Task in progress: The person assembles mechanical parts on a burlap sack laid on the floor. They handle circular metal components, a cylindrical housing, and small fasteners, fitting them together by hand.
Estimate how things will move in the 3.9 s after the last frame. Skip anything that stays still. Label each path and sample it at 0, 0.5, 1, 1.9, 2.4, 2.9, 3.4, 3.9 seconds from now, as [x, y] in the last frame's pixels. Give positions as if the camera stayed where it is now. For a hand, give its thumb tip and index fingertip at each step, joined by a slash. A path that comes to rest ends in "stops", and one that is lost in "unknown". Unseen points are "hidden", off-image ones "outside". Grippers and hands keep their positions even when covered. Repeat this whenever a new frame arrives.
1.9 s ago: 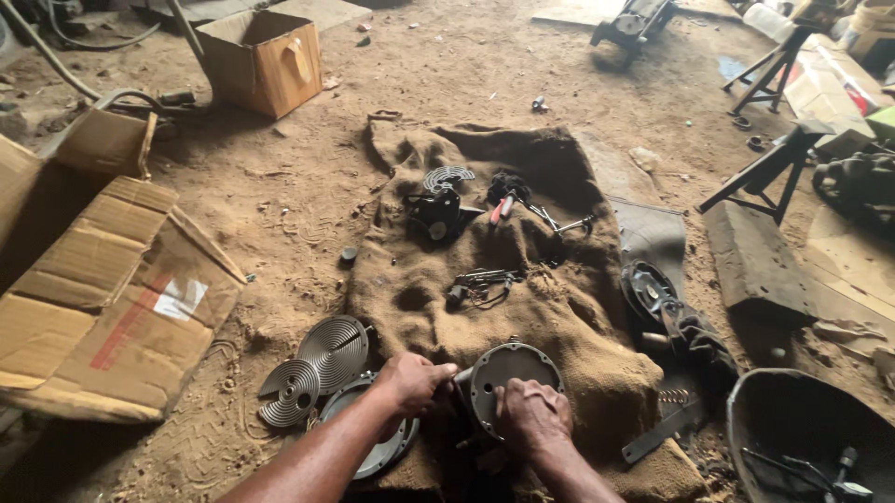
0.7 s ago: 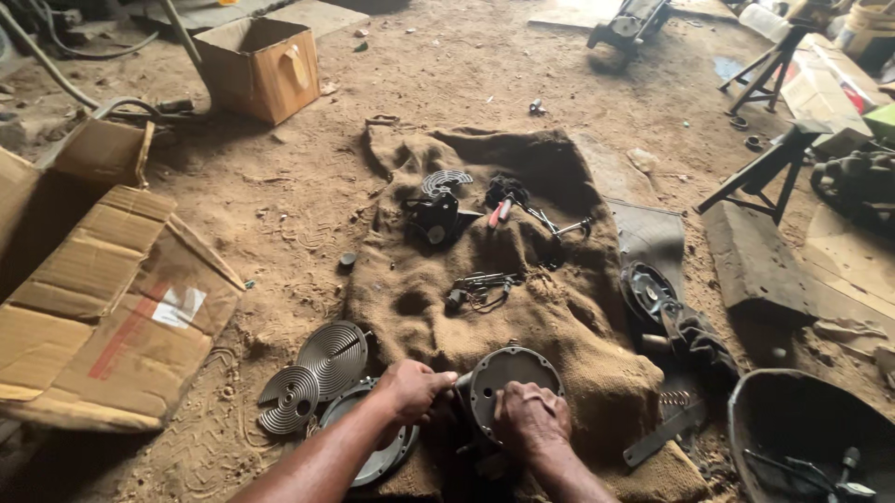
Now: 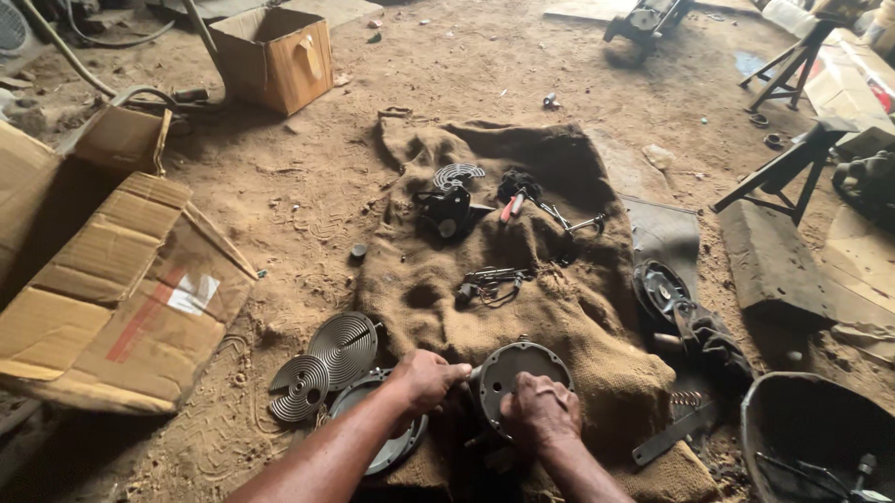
round metal housing with bolt holes: [526, 390] [524, 391] [523, 391] [530, 391] [547, 389] [535, 387] [527, 395] [528, 397]
left hand: [468, 370]/[453, 389] [467, 370]/[452, 389] [466, 377]/[463, 389] [467, 378]/[463, 390] [489, 395]/[473, 376] [521, 404]/[510, 380] [523, 406]/[515, 395] [522, 406]/[515, 396]
right hand: [504, 393]/[520, 394] [511, 392]/[521, 402] [510, 393]/[522, 398] [466, 395]/[468, 393] [572, 333]/[580, 339] [597, 393]/[598, 387] [565, 414]/[569, 434] [581, 391]/[571, 411]

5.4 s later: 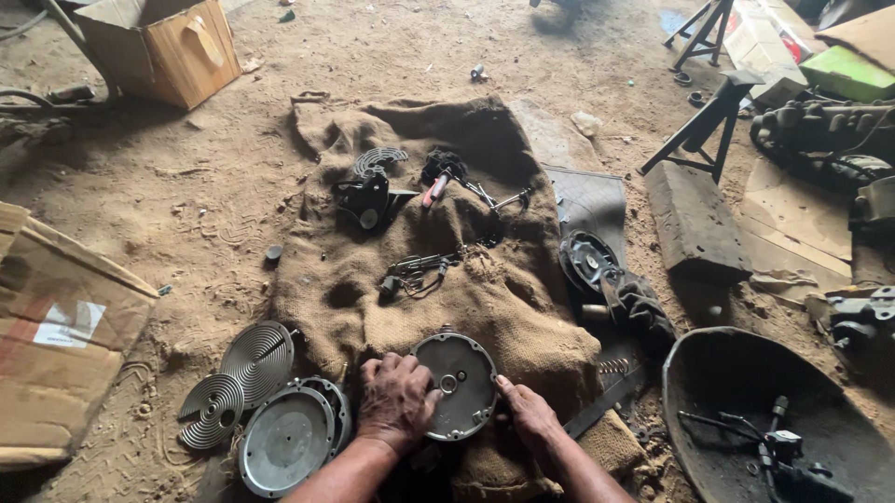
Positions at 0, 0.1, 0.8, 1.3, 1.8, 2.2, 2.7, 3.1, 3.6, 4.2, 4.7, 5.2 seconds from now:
left hand: [436, 396]/[429, 386] [438, 393]/[429, 388] [467, 374]/[457, 367] [462, 375]/[453, 370] [463, 374]/[455, 369] [462, 373]/[452, 369] [462, 372]/[457, 369] [462, 371]/[456, 368] [461, 372]/[456, 367] [462, 372]/[453, 368] [438, 352]/[413, 341] [415, 343]/[408, 357]
right hand: [502, 375]/[497, 402] [501, 376]/[497, 402] [500, 374]/[497, 398] [498, 374]/[496, 399] [496, 373]/[496, 400] [495, 373]/[495, 400] [496, 373]/[496, 399] [497, 374]/[496, 400] [496, 372]/[495, 400] [497, 372]/[496, 398] [479, 371]/[497, 382] [493, 362]/[505, 372]

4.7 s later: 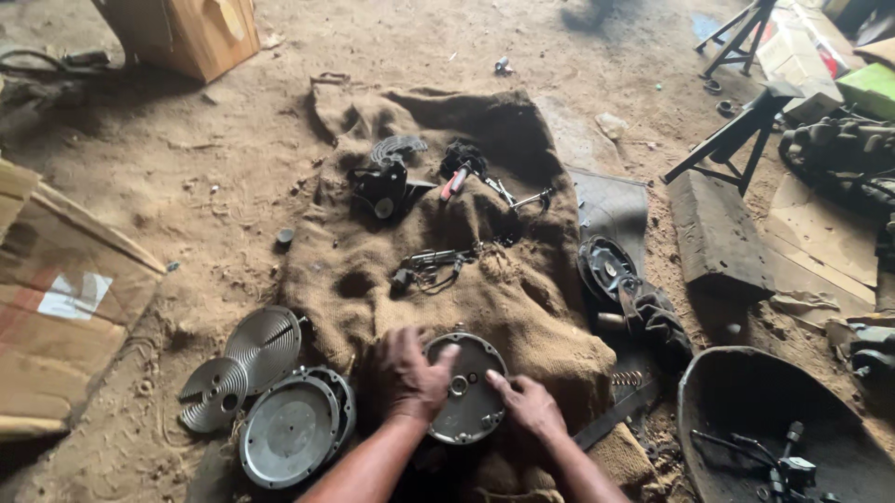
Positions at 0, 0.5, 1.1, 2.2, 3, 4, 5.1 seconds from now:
round metal housing with bolt holes: [463, 387] [467, 390] [482, 382] [471, 352] [461, 363] stops
left hand: [454, 351]/[429, 337] [431, 340]/[421, 352] [435, 360]/[419, 399] [442, 368]/[439, 387] [451, 372]/[443, 368] [448, 370]/[443, 364] [443, 365]/[442, 369]
right hand: [492, 373]/[509, 385] [508, 365]/[518, 376] [548, 338]/[558, 348] [507, 351]/[512, 332] [475, 357]/[474, 349] [473, 356]/[480, 352] [473, 357]/[481, 357]

